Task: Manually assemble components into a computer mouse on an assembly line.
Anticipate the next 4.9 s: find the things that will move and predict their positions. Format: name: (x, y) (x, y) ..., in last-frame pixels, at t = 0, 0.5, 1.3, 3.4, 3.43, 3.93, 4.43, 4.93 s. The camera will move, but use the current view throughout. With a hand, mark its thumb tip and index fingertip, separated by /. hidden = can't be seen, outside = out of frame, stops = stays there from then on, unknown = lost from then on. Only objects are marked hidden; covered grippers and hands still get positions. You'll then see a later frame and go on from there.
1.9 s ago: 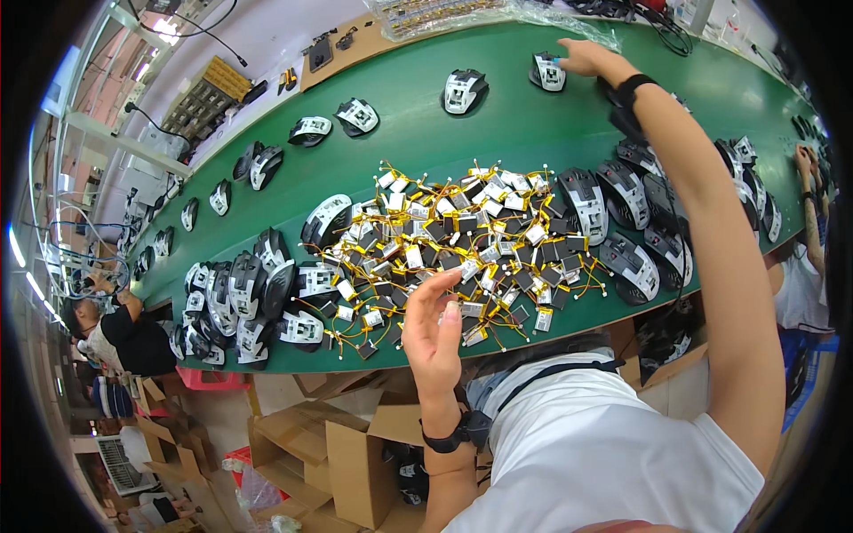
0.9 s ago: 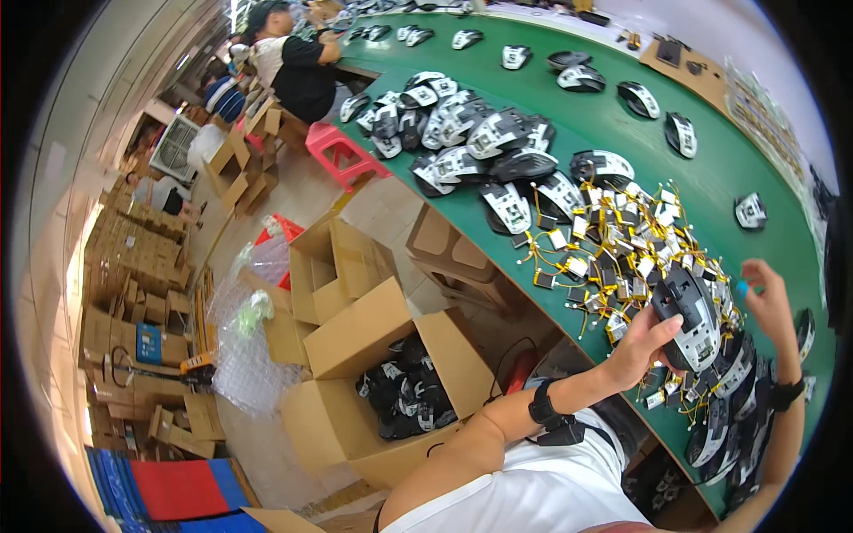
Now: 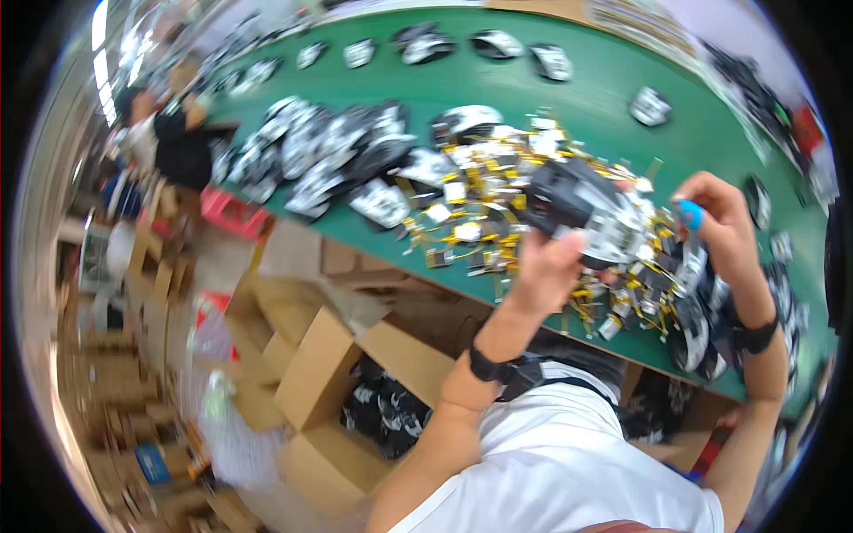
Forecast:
black and silver mouse: (584, 213) (588, 254) (585, 267) (557, 281) (557, 281) (565, 280) (562, 278) (569, 288)
small silver battery with wires: hidden (715, 282) hidden (632, 304) (632, 304) (626, 319) (623, 310) (626, 323)
left hand: (574, 235)/(594, 184) (593, 216)/(629, 187) (594, 212)/(638, 230) (570, 221)/(627, 229) (570, 221)/(624, 228) (567, 226)/(618, 231) (559, 222)/(615, 232) (595, 238)/(631, 241)
right hand: (684, 212)/(678, 206) (681, 282)/(684, 275) (673, 315)/(671, 296) (644, 309)/(659, 284) (643, 308)/(654, 285) (631, 325)/(638, 301) (631, 324)/(631, 297) (631, 331)/(637, 310)

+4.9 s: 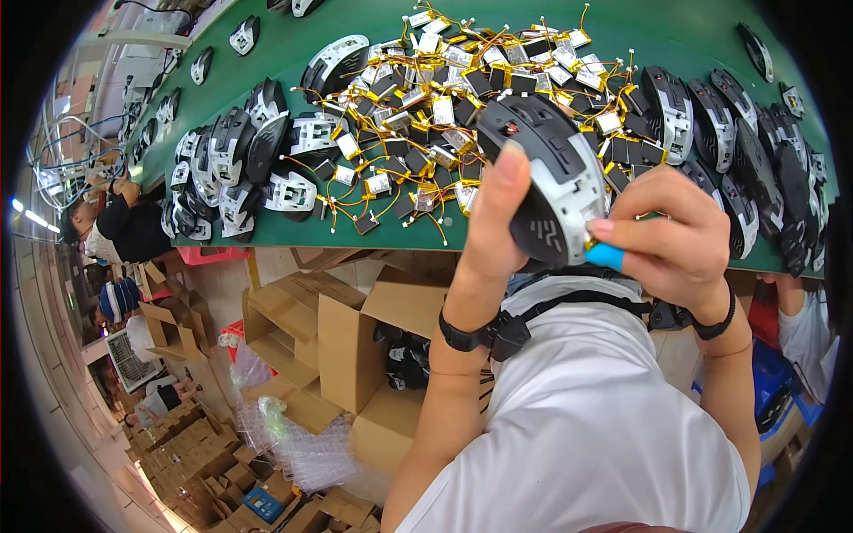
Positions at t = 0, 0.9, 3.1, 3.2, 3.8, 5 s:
black and silver mouse: (545, 180) (510, 203) hidden (758, 40) stops
black and silver mouse: hidden hidden outside outside (585, 8) (635, 118)
small silver battery with wires: (594, 237) (592, 206) hidden hidden hidden hidden
left hand: (491, 146)/(566, 118) (515, 278)/(447, 108) (450, 200)/(462, 161) (454, 199)/(464, 165) (521, 85)/(528, 54) (659, 194)/(616, 65)
right hand: (608, 242)/(603, 219) (602, 225)/(598, 200) outside outside (600, 11)/outside (674, 70)/(647, 38)

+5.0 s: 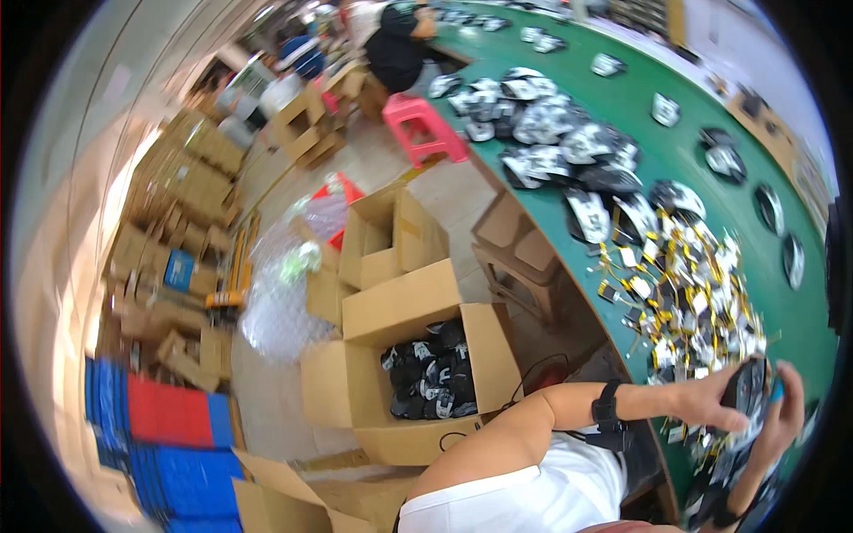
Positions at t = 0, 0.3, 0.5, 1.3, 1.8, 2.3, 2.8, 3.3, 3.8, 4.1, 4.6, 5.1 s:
black and silver mouse: (746, 396) (717, 409) (715, 408) (708, 384) (693, 425) (682, 439) (684, 440) (709, 410) (714, 390) (713, 389) (711, 388) (712, 377)
left hand: (733, 430)/(765, 367) (702, 449)/(746, 373) (706, 448)/(742, 374) (709, 426)/(735, 356) (675, 467)/(739, 411) (667, 467)/(730, 428) (667, 472)/(731, 421) (705, 434)/(746, 380) (728, 349)/(745, 360) (729, 345)/(742, 366) (724, 345)/(741, 370) (719, 347)/(740, 355)
right hand: (775, 393)/(782, 369) (760, 384)/(763, 357) (754, 401)/(763, 382) (751, 405)/(750, 396) (740, 420)/(730, 418) (733, 435)/(724, 432) (730, 435)/(736, 417) (741, 433)/(748, 426) (714, 448)/(725, 434) (709, 451)/(724, 430) (706, 450)/(717, 434) (700, 449)/(710, 427)

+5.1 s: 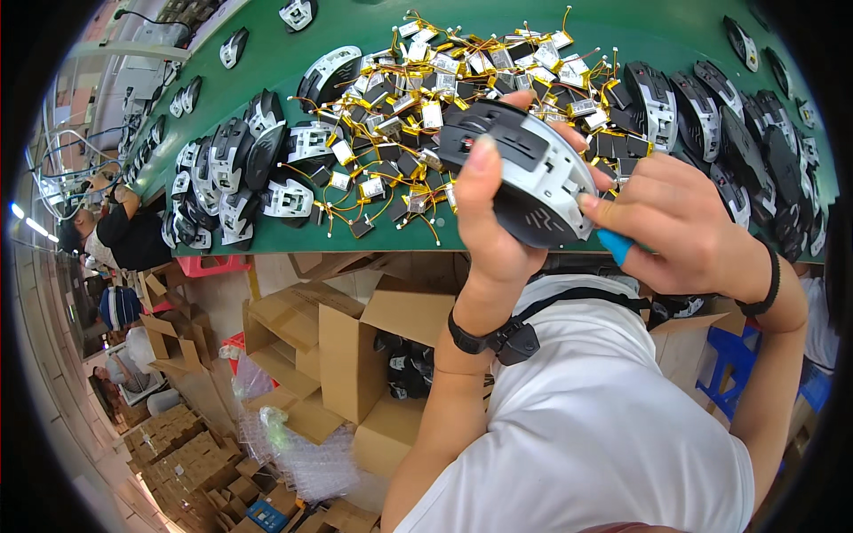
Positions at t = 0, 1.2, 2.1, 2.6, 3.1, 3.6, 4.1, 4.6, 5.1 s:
black and silver mouse: (521, 172) (523, 211) (503, 179) (508, 166) (510, 163) (500, 177) (505, 163) (526, 160) (518, 160)
small silver battery with wires: hidden hidden (656, 174) (656, 150) (611, 184) (584, 194) (585, 197) (591, 200) (578, 193)
left hand: (466, 149)/(536, 96) (550, 295)/(527, 103) (460, 194)/(496, 85) (461, 168)/(505, 86) (461, 161)/(510, 83) (502, 219)/(484, 81) (483, 187)/(508, 79) (475, 132)/(567, 95) (445, 122)/(553, 97)
right hand: (628, 228)/(604, 206) (596, 233)/(561, 220) (649, 195)/(631, 136) (654, 169)/(635, 115) (625, 197)/(592, 165) (594, 199)/(597, 179) (590, 207)/(605, 176) (587, 206)/(607, 186) (625, 198)/(605, 179)

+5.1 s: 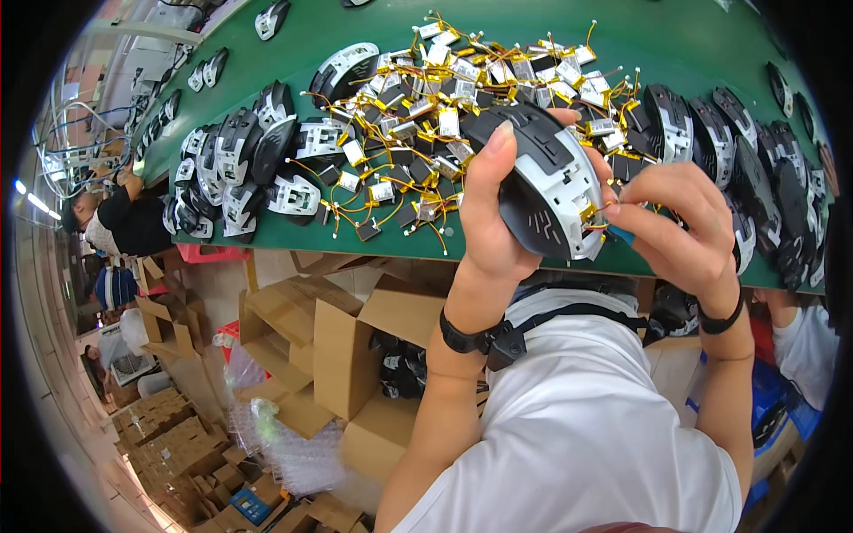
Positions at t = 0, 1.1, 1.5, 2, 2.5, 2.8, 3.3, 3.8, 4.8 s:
black and silver mouse: (538, 181) (526, 174) (534, 180) (608, 130) (733, 35) (752, 51) stops
black and silver mouse: hidden hidden hidden outside outside outside (570, 132) (505, 221) (520, 184)
small silver battery with wires: (590, 215) (578, 190) (586, 209) hidden hidden hidden hidden hidden hidden
left hand: (464, 132)/(574, 115) (439, 144)/(533, 104) (450, 148)/(545, 95) (579, 160)/(569, 71) (393, 237)/(396, 215) (399, 239)/(399, 221) (609, 209)/(538, 53) (546, 274)/(524, 151) (588, 256)/(539, 83)
right hand: (636, 223)/(620, 204) (614, 236)/(595, 216) (633, 245)/(619, 217) (623, 187)/(609, 51) (693, 11)/(705, 2) outside (594, 209)/(566, 106) (623, 34)/(621, 30) (636, 139)/(633, 135)

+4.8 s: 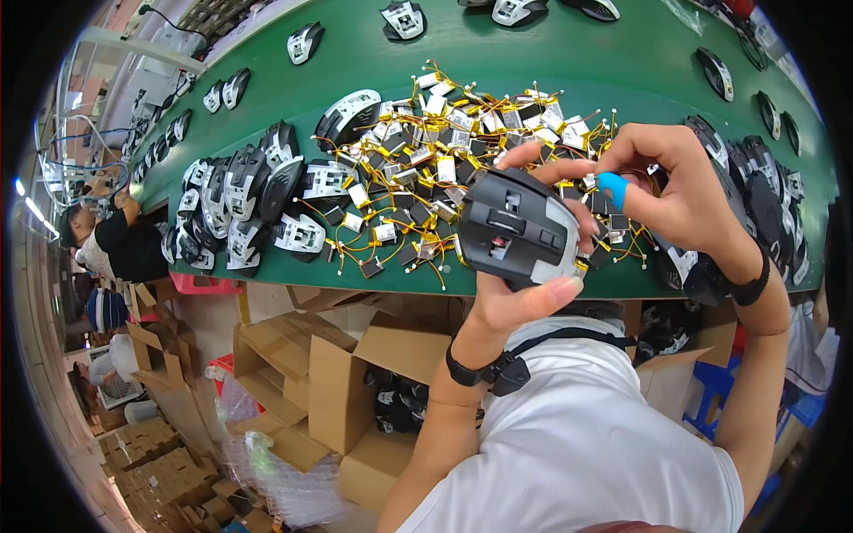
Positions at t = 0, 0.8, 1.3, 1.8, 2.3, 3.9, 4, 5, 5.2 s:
black and silver mouse: (518, 231) (521, 235) (517, 238) (510, 237) (510, 248) (510, 217) (511, 213) (539, 229) (550, 237)
small silver battery with wires: hidden hidden hidden hidden hidden (578, 246) (579, 240) (584, 264) (586, 261)
left hand: (573, 285)/(531, 139) (431, 199)/(524, 144) (431, 198)/(524, 150) (432, 204)/(518, 153) (464, 317)/(515, 143) (429, 207)/(508, 141) (430, 205)/(508, 140) (463, 193)/(558, 159) (491, 185)/(567, 162)
right hand: (612, 182)/(611, 178) (616, 267)/(597, 254) (608, 271)/(593, 256) (604, 282)/(581, 264) (598, 275)/(567, 238) (588, 245)/(584, 204) (586, 240)/(582, 202) (603, 263)/(603, 244) (598, 264)/(601, 252)

